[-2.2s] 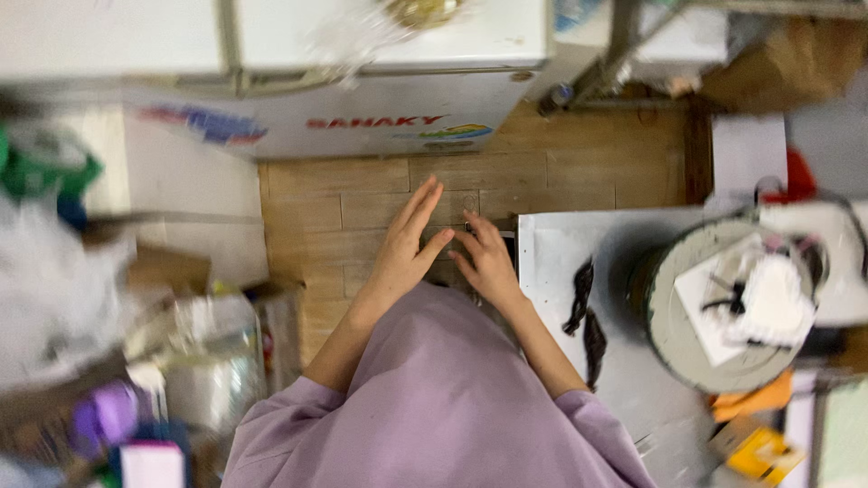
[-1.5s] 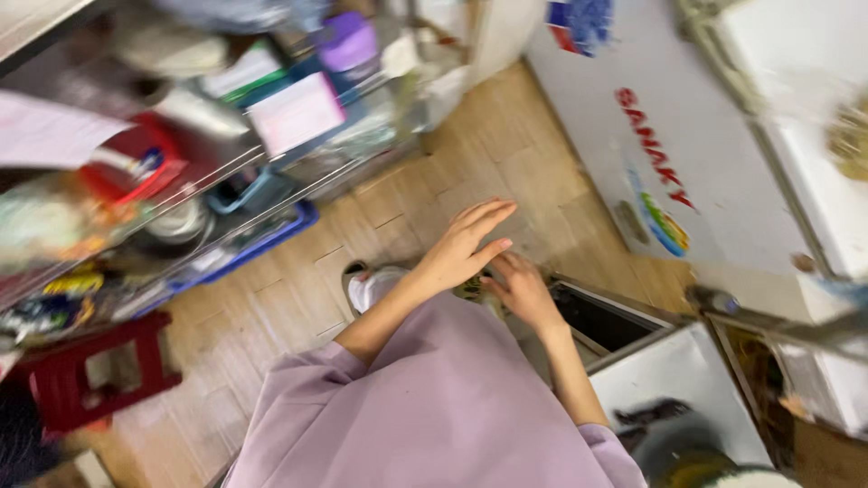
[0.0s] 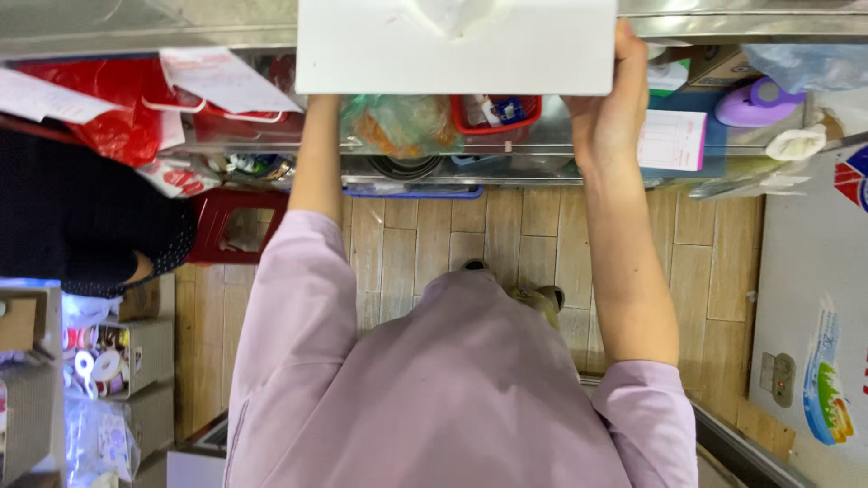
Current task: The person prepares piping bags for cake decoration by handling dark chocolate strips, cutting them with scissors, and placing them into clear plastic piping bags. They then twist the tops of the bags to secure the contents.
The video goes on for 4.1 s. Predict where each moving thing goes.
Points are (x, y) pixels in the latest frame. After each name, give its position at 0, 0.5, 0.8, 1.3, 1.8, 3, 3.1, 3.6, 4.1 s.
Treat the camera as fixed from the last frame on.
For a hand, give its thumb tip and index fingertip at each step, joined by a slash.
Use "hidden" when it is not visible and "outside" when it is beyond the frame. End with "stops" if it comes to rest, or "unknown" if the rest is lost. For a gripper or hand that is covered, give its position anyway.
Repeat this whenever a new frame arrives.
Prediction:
white cake board with frosted cake: (456, 35) (429, 8) outside outside hidden hidden hidden hidden hidden
metal scissors: hidden hidden hidden (798, 372) outside outside outside outside outside
left hand: (357, 40)/(348, 25) (374, 27)/outside (470, 170)/(448, 128) (752, 422)/(797, 403) outside outside outside outside outside
right hand: (625, 34)/(594, 27) (616, 34)/(583, 26) (606, 125)/(574, 96) (757, 387)/(758, 362) outside outside outside outside outside

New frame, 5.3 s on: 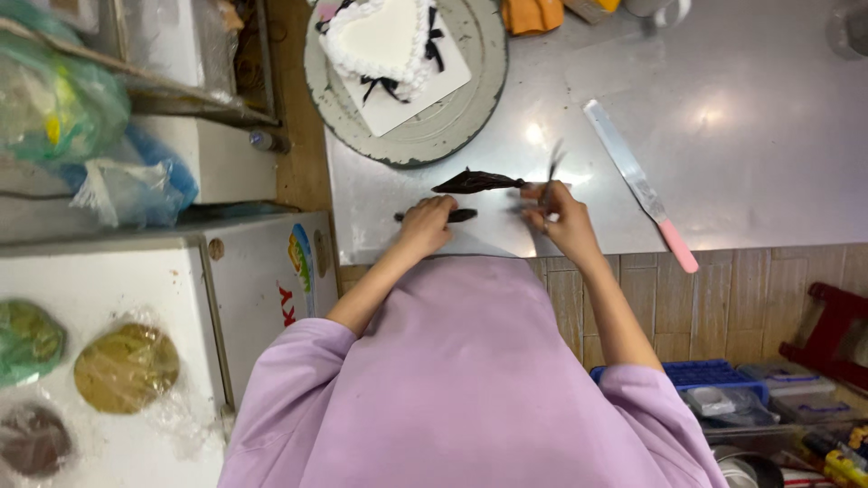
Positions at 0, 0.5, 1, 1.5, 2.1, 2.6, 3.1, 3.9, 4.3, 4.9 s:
metal scissors: (549, 183) (449, 187) (596, 132) (567, 210) (580, 214) (541, 224) (554, 168) stops
slim dark chocolate piping bag: (445, 216) (428, 240) (436, 247) stops
dark chocolate piping bag with clear tail: (477, 182) (445, 197) (463, 209) (480, 208) (529, 199) (446, 213) (429, 233) stops
left hand: (445, 227)/(453, 206) (396, 243)/(399, 235) (519, 197)/(503, 139) (527, 188)/(503, 200) (547, 204)/(516, 214) (441, 228)/(446, 209) (454, 185)/(446, 175) (430, 226)/(421, 225) (343, 210)/(344, 207) (69, 66)/(71, 72)
right hand: (523, 213)/(533, 198) (472, 199)/(471, 184) (536, 184)/(535, 159) (587, 286)/(549, 222) (584, 281)/(592, 251) (550, 258)/(567, 230) (518, 196)/(524, 183) (476, 204)/(481, 195) (393, 207)/(402, 195) (249, 227)/(258, 227)

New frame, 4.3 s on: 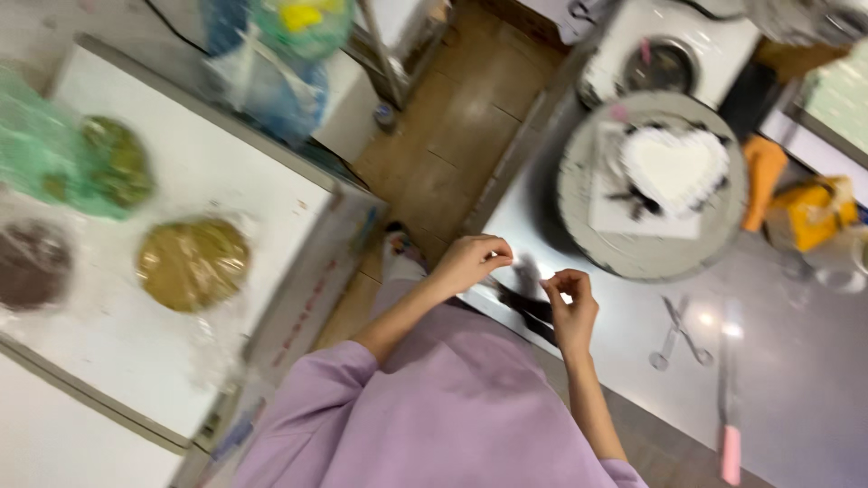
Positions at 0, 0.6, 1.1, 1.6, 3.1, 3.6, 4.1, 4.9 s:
left hand: (509, 260)/(507, 255) outside (339, 7)/(341, 10) (337, 20)/outside outside (341, 3)/(335, 4) outside (355, 29)/outside
right hand: (543, 281)/(558, 276) (419, 220)/(423, 224) (399, 208)/(405, 209) (371, 187)/(380, 186) (394, 186)/(398, 179) (406, 178)/(411, 173) (412, 173)/(417, 169) (413, 130)/(438, 88)

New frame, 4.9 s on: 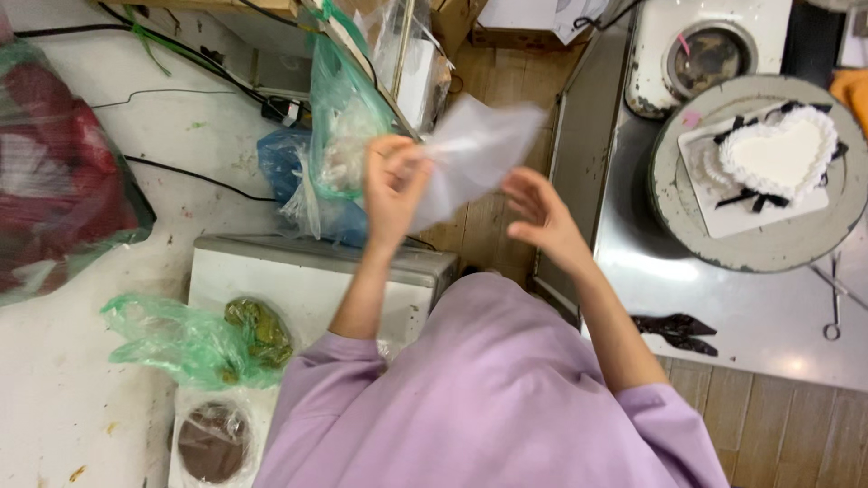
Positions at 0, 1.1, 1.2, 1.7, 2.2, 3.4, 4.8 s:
clear plastic piping bag: (468, 156) (714, 348) (716, 353) (801, 424) (735, 391) (805, 420) outside
left hand: (428, 165)/(405, 143) (700, 387)/(699, 368) (740, 409)/(730, 385) (766, 412)/(742, 401) (726, 340)/(738, 353) (783, 411)/(781, 379) (857, 483)/outside
right hand: (508, 227)/(512, 179) (813, 375)/(816, 365) (811, 387)/(846, 377) (858, 456)/(833, 440) (763, 425)/(762, 404) (845, 426)/(834, 406) outside

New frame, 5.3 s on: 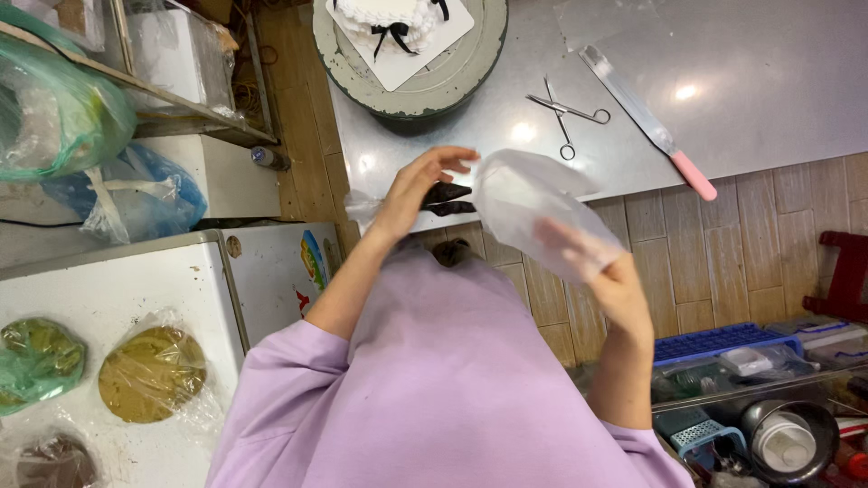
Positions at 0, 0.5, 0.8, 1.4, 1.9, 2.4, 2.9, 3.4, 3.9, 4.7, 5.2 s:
slim dark chocolate piping bag: (449, 209) (449, 209) (449, 209) (423, 203) (484, 177) (528, 226) (497, 234) (615, 172) (575, 216) (493, 249) (494, 257)
clear plastic piping bag: (540, 210) (473, 240) (437, 266) (341, 220) (384, 229) (464, 225) (474, 264) (525, 210) (505, 224) (453, 246) (452, 255)
left hand: (454, 174)/(467, 141) (464, 313)/(513, 233) (441, 335)/(486, 250) (356, 255)/(326, 171) (407, 270)/(395, 187) (483, 275)/(491, 187) (482, 259)/(463, 196) (464, 240)/(453, 226) (494, 240)/(483, 211) (485, 257)/(487, 226) (476, 271)/(486, 254)
right hand: (566, 252)/(553, 220) (476, 296)/(481, 292) (445, 315)/(450, 307) (439, 207)/(441, 187) (486, 174)/(486, 165) (556, 216)/(585, 182) (497, 244)/(501, 222) (589, 174)/(607, 159) (554, 220)/(574, 200) (498, 245)/(502, 230) (497, 262)/(489, 235)

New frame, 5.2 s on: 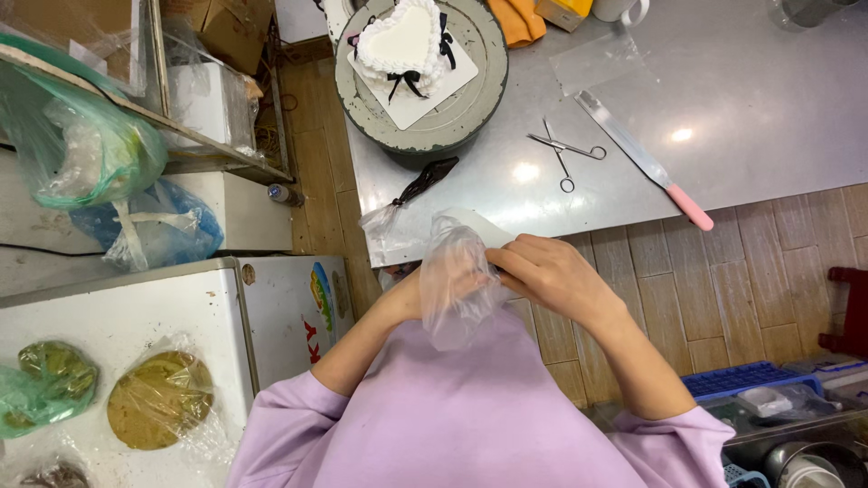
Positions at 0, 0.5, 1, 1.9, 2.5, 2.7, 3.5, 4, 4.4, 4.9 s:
slim dark chocolate piping bag: (494, 264) (516, 301) (545, 287) (527, 160) (545, 138) stops
dark chocolate piping bag with clear tail: (426, 179) (426, 179) (426, 179) (426, 179) (448, 203) (502, 171) (455, 251) (474, 248) (568, 231) (543, 202)
clear plastic piping bag: (457, 278) (475, 294) (471, 290) (350, 270) (351, 271) (378, 259) (434, 266) (452, 276) (515, 275) (505, 246)
left hand: (479, 294)/(489, 277) (496, 315)/(501, 286) (492, 316)/(499, 276) (368, 275)/(368, 253) (381, 265)/(371, 240) (405, 257)/(402, 230) (467, 277)/(478, 237) (492, 265)/(498, 249) (539, 268)/(533, 260) (523, 237)/(516, 243)
right hand: (499, 282)/(491, 256) (522, 306)/(535, 297) (579, 276)/(603, 275) (525, 189)/(523, 154) (456, 199)/(447, 190) (514, 163)/(510, 163) (456, 270)/(448, 241) (483, 226)/(470, 235) (624, 169)/(606, 212) (579, 151)/(571, 172)

